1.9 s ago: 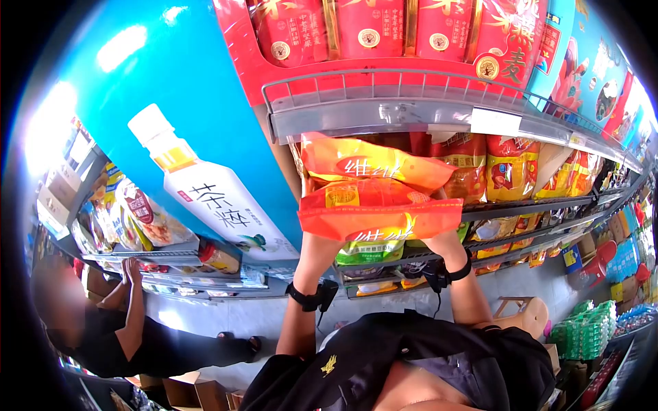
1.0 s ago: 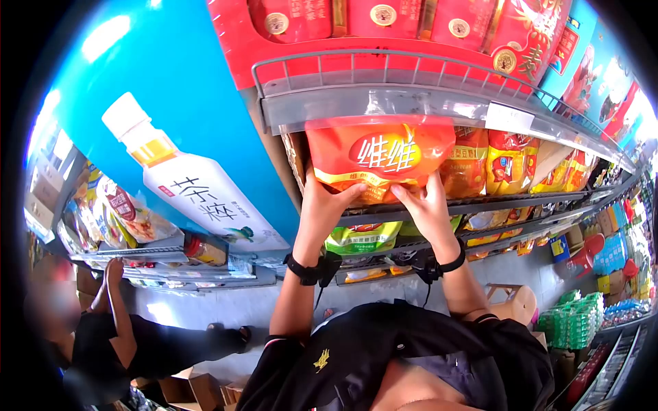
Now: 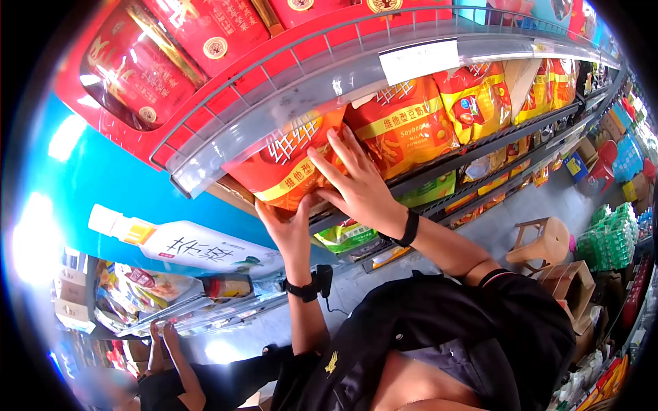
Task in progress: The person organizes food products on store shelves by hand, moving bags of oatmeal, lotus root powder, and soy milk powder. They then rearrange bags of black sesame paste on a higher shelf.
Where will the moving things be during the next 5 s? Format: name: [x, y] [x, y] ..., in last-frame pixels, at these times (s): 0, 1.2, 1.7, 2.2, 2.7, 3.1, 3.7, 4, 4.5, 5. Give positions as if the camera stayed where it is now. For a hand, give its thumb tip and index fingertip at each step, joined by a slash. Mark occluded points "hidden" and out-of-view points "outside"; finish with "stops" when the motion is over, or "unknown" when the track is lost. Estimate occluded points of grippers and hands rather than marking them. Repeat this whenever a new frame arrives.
left hand: [305, 196]/[266, 184] [342, 183]/[305, 158] [338, 176]/[305, 153] [351, 188]/[308, 158] [231, 368]/[227, 313] [393, 298]/[349, 373] [476, 407]/[552, 311] [455, 186]/[420, 148] [410, 153]/[371, 134] [365, 150]/[355, 139]
right hand: [321, 192]/[308, 153] [348, 178]/[338, 132] [331, 180]/[328, 130] [339, 186]/[329, 143] [523, 296]/[533, 270] [609, 288]/[625, 262] [625, 225]/[628, 186] [584, 173]/[577, 143] [449, 140]/[452, 110] [433, 135]/[443, 104]

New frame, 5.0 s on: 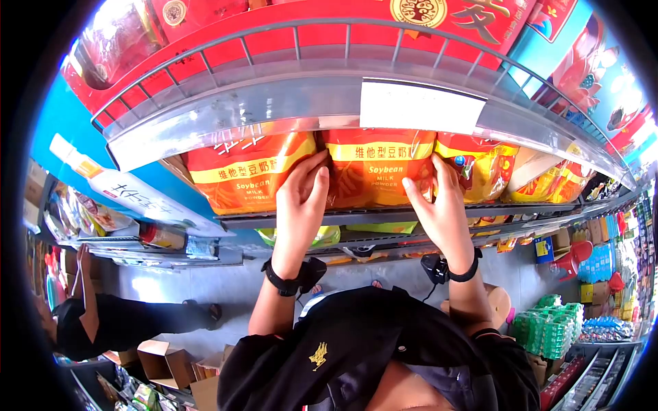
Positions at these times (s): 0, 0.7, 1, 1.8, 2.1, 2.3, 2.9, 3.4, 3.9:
orange soy milk powder bag: [247, 172] [247, 172] [247, 172] [246, 170] [247, 170] [250, 170] [252, 165] [260, 169] [260, 169]
orange soy milk powder bag: [376, 164] [383, 161] [386, 159] [382, 160] [378, 160] [375, 161] [371, 154] [380, 150] [377, 152]
left hand: [324, 171]/[322, 154] [354, 189]/[334, 153] [359, 191]/[338, 151] [343, 196]/[278, 160] [347, 187]/[278, 140] [347, 186]/[282, 140] [341, 176]/[283, 146] [387, 191]/[343, 151] [385, 187]/[328, 149]
right hand: [408, 184]/[436, 155] [405, 186]/[427, 161] [409, 179]/[430, 161] [399, 184]/[437, 146] [391, 192]/[429, 153] [392, 187]/[435, 147] [394, 190]/[418, 149] [406, 201]/[440, 158] [402, 188]/[434, 153]

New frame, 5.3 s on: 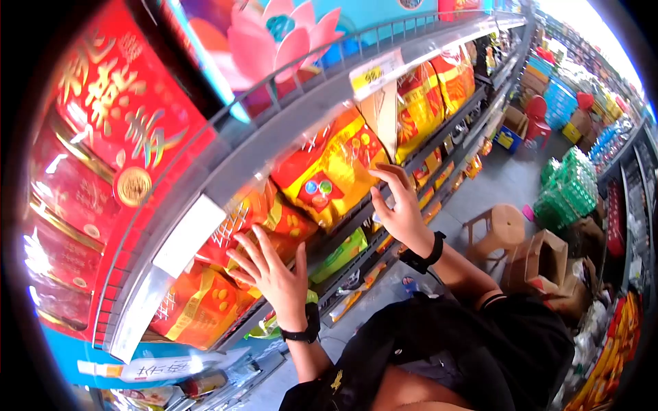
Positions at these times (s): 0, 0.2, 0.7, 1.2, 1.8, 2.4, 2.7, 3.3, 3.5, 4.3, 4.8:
red and yellow soy milk powder bag with colored circles: [331, 167] [331, 167] [332, 160] [330, 162] [328, 156] [330, 159] [333, 161] [339, 159] [349, 149] [359, 147] [359, 147]
left hand: [299, 243]/[253, 227] [299, 239]/[272, 226] [339, 197]/[296, 189] [330, 188]/[293, 183] [344, 182]/[298, 168] [337, 199]/[291, 184] [335, 205]/[303, 192] [338, 214]/[291, 198] [350, 215]/[334, 192] [373, 220]/[359, 201] [453, 168]/[448, 157]
right hand: [373, 188]/[372, 170] [386, 167]/[387, 142] [375, 169]/[386, 126] [360, 172]/[376, 128] [353, 172]/[364, 125] [361, 166]/[378, 126] [373, 151]/[383, 129] [366, 171]/[386, 123] [386, 184]/[391, 153] [403, 193]/[400, 176] [469, 156]/[470, 147]

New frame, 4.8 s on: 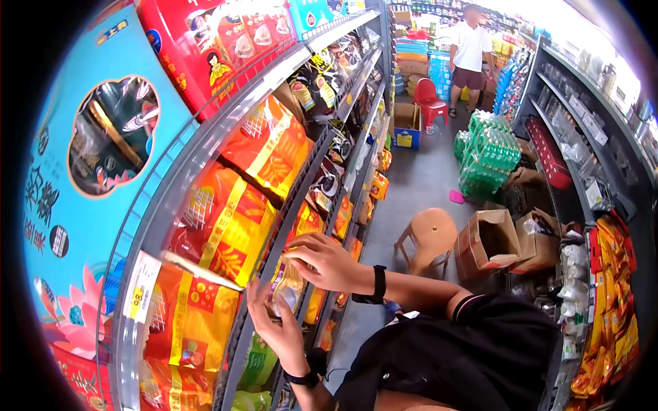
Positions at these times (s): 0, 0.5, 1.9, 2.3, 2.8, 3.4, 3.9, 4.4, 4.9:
left hand: [274, 297]/[266, 286] [260, 253]/[235, 239] [232, 251]/[200, 265] [234, 243]/[198, 261] [235, 244]/[201, 259] [236, 251]/[198, 261] [230, 249]/[197, 263] [240, 252]/[200, 266] [240, 252]/[195, 264]
right hand: [294, 266]/[289, 257] [308, 199]/[300, 189] [244, 214]/[239, 176] [245, 216]/[233, 180] [244, 216]/[236, 184] [249, 222]/[239, 181] [245, 225]/[238, 183] [249, 228]/[241, 185] [248, 224]/[239, 192]

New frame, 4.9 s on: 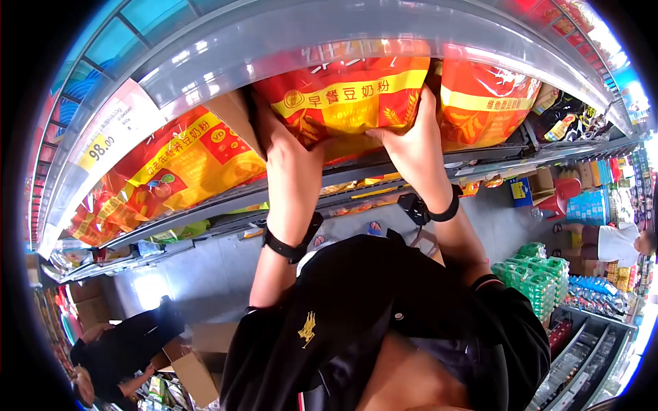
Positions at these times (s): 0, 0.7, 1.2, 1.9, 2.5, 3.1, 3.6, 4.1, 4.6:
red and yellow breakfast soy milk powder bag: [344, 99] [349, 95] [360, 95] [351, 103] stops
orange soy milk powder bag: [486, 104] [486, 104] [486, 104] [496, 102] [486, 94] [492, 96] [493, 92] [489, 90] [504, 96]
left hand: [328, 140]/[263, 99] [335, 146]/[265, 117] [361, 157]/[345, 105] [470, 142]/[465, 94] [468, 129]/[444, 87] [467, 139]/[442, 102] [455, 141]/[435, 125] [445, 141]/[432, 132] [464, 116]/[446, 97]
right hand: [371, 128]/[408, 89] [375, 140]/[410, 97] [391, 146]/[439, 109] [511, 132]/[525, 115] [510, 132]/[526, 96] [519, 125]/[517, 107] [507, 137]/[510, 121] [509, 126]/[509, 119] [521, 118]/[521, 109]

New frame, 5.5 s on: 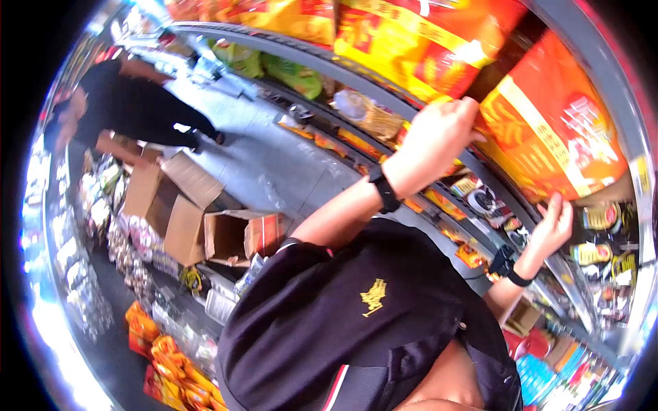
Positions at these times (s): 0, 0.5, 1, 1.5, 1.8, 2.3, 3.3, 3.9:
orange soy milk powder bag: [550, 123] [545, 125] [552, 127] [555, 123] [536, 138] stops
left hand: [480, 137]/[469, 115] [472, 133]/[469, 120] [502, 156]/[485, 96] [494, 166]/[494, 114] [473, 194]/[494, 162] [460, 219]/[475, 216] [575, 263]/[590, 223] [584, 261]/[597, 230]
right hand: [559, 193]/[553, 195] [560, 192]/[554, 194] [529, 193]/[549, 190] [530, 179]/[548, 180] [534, 194]/[557, 196] [529, 284]/[536, 281] [600, 286]/[614, 295] [599, 287]/[618, 279]

